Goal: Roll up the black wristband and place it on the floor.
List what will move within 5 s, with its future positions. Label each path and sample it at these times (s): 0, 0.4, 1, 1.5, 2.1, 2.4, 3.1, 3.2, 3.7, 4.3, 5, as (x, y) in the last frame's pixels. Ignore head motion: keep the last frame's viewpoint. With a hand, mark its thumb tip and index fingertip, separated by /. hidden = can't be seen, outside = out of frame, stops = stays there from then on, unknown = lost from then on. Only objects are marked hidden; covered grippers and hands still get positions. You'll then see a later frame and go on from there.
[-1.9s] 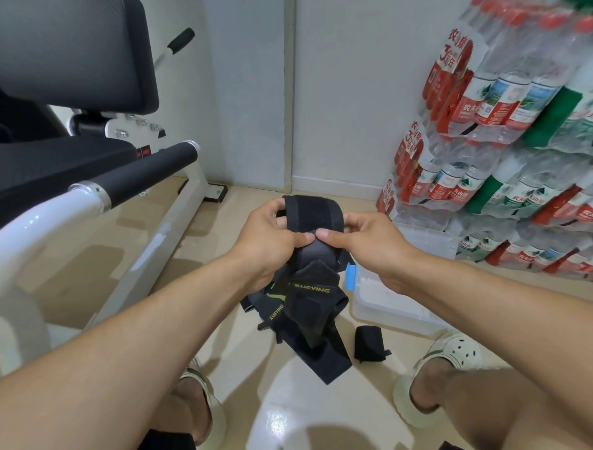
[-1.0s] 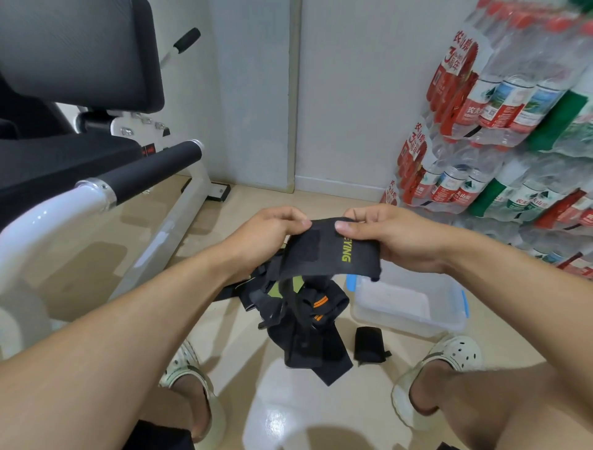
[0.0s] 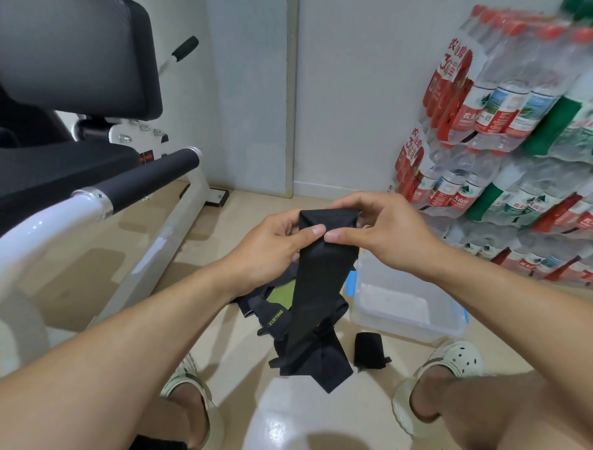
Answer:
black wristband with yellow logo: (324, 255) (330, 254) (316, 246) (323, 249) (321, 249) (323, 246) (319, 240) (321, 237) (329, 240) (320, 243) (327, 244)
left hand: (320, 227)/(331, 225) (321, 203)/(339, 220) (315, 219)/(315, 206) (318, 198)/(334, 214) (319, 224)/(319, 205) (323, 220)/(325, 208) (311, 216)/(315, 210) (314, 220)/(316, 206) (322, 219)/(322, 216) (315, 219)/(314, 216) (318, 236)/(313, 206)
right hand: (323, 236)/(326, 210) (323, 225)/(328, 207) (327, 230)/(323, 207) (327, 220)/(327, 200) (331, 228)/(322, 210) (328, 223)/(326, 201) (328, 230)/(324, 204) (332, 226)/(327, 196) (328, 222)/(331, 206) (324, 237)/(323, 206) (333, 227)/(323, 204)

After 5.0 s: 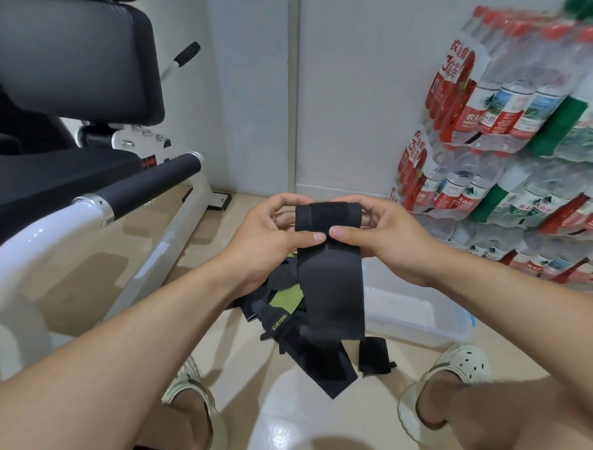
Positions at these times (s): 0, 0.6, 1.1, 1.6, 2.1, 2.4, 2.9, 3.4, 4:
black wristband with yellow logo: (330, 249) (325, 253) (321, 246) (321, 247) (317, 250) (318, 250) (321, 244) stops
left hand: (321, 241)/(315, 210) (313, 216)/(327, 230) (314, 222)/(311, 209) (315, 239)/(306, 200) (308, 204)/(326, 223) (312, 216)/(319, 226) (314, 230)/(313, 206) (315, 249)/(311, 201) (313, 209)/(330, 220)
right hand: (336, 232)/(325, 208) (329, 244)/(321, 211) (335, 231)/(325, 198) (332, 226)/(322, 207) (323, 240)/(322, 210) (325, 246)/(322, 211) (335, 225)/(317, 216) (333, 232)/(318, 215) (332, 239)/(327, 202)

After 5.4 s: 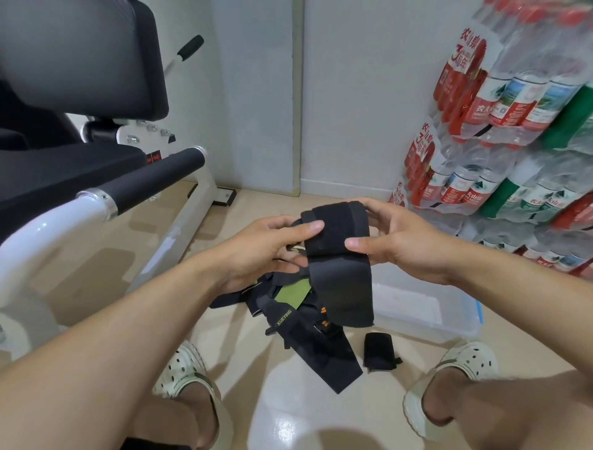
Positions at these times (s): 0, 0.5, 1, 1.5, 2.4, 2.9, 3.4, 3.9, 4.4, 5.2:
black wristband with yellow logo: (337, 246) (335, 238) (331, 234) (333, 236) (325, 222) (338, 230) (333, 237) (350, 231) (428, 339) (419, 354)
left hand: (323, 230)/(323, 232) (322, 207)/(332, 221) (325, 222)/(325, 212) (323, 240)/(319, 209) (314, 216)/(311, 202) (327, 249)/(322, 203) (333, 262)/(328, 235) (355, 249)/(332, 230) (404, 330)/(388, 274) (372, 321)/(369, 290)
right hand: (344, 246)/(335, 209) (348, 246)/(339, 201) (348, 214)/(339, 188) (345, 224)/(336, 204) (347, 236)/(334, 198) (345, 214)/(328, 220) (342, 251)/(331, 219) (350, 230)/(345, 234) (412, 337)/(424, 325) (417, 354)/(422, 354)

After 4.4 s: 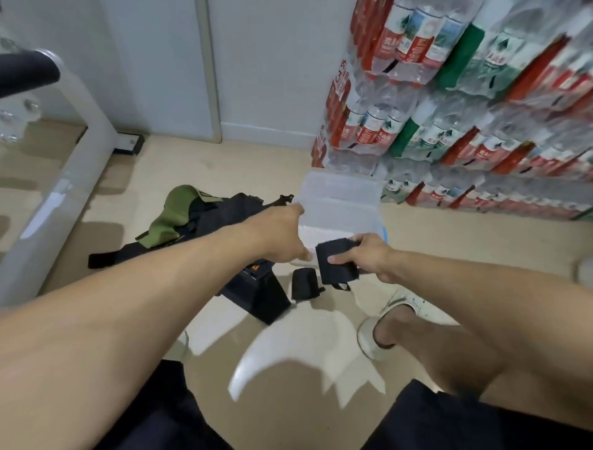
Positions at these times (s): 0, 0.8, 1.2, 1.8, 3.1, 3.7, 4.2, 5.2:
black wristband with yellow logo: (336, 261) (336, 283) (331, 282) stops
black wristband with yellow logo: (255, 293) (255, 293) (255, 293) (228, 278) (233, 225) (183, 167) (206, 228) (245, 226)
left hand: (315, 255)/(302, 207) (290, 253)/(289, 227) (254, 227)/(252, 218) (188, 214)/(188, 207) (184, 203)/(174, 193) (141, 153)/(134, 150) (188, 142)/(212, 180) (214, 167)/(222, 175)
right hand: (327, 264)/(338, 253) (337, 281)/(341, 282) (341, 278)/(348, 278) (230, 281)/(238, 266) (253, 223)/(256, 226) (218, 133)/(184, 105) (220, 194)/(183, 191) (215, 197)/(231, 193)

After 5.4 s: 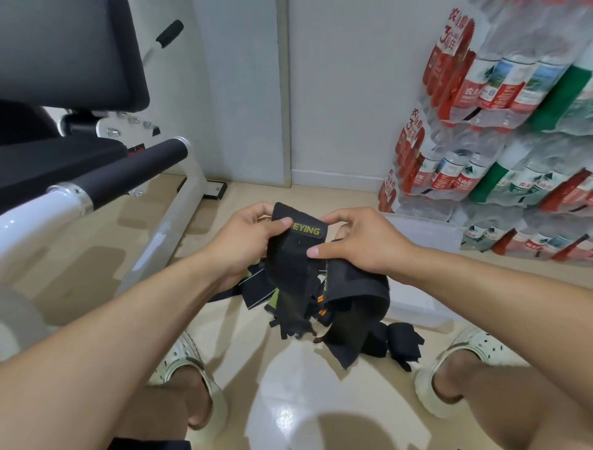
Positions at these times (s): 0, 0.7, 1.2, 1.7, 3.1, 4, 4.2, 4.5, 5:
black wristband with yellow logo: (320, 276) (301, 250) (310, 264) (308, 255) (308, 278) (297, 265) (309, 269) (286, 256) (320, 270)
left hand: (289, 221)/(289, 222) (274, 219)/(273, 204) (286, 211)/(289, 191) (281, 201)/(281, 198) (306, 236)/(301, 232) (285, 195)/(281, 193) (303, 247)/(294, 227) (269, 206)/(251, 186) (295, 221)/(274, 214)
right hand: (305, 252)/(313, 230) (335, 213)/(332, 182) (322, 217)/(318, 215) (332, 204)/(327, 204) (308, 230)/(308, 222) (306, 230)/(304, 237) (318, 205)/(316, 212) (312, 230)/(317, 210) (324, 205)/(316, 215)

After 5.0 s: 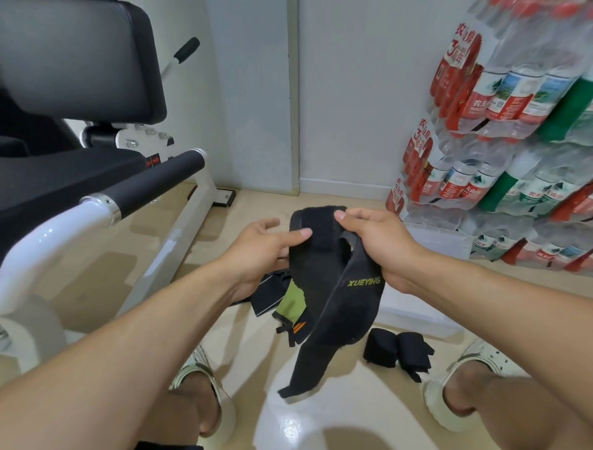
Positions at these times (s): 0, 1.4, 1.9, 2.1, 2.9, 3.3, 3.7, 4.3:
black wristband with yellow logo: (332, 278) (324, 268) (323, 267) (320, 268) (332, 279) (357, 267) (344, 259) (331, 235)
left hand: (307, 230)/(286, 223) (318, 239)/(313, 220) (316, 236)/(308, 215) (320, 238)/(310, 215) (329, 247)/(328, 257) (329, 239)/(330, 239) (337, 266)/(332, 218) (324, 232)/(331, 219)
right hand: (336, 214)/(327, 224) (323, 235)/(333, 233) (325, 231)/(328, 245) (329, 234)/(326, 239) (340, 239)/(348, 267) (339, 225)/(341, 251) (343, 221)/(334, 234) (341, 214)/(342, 211)

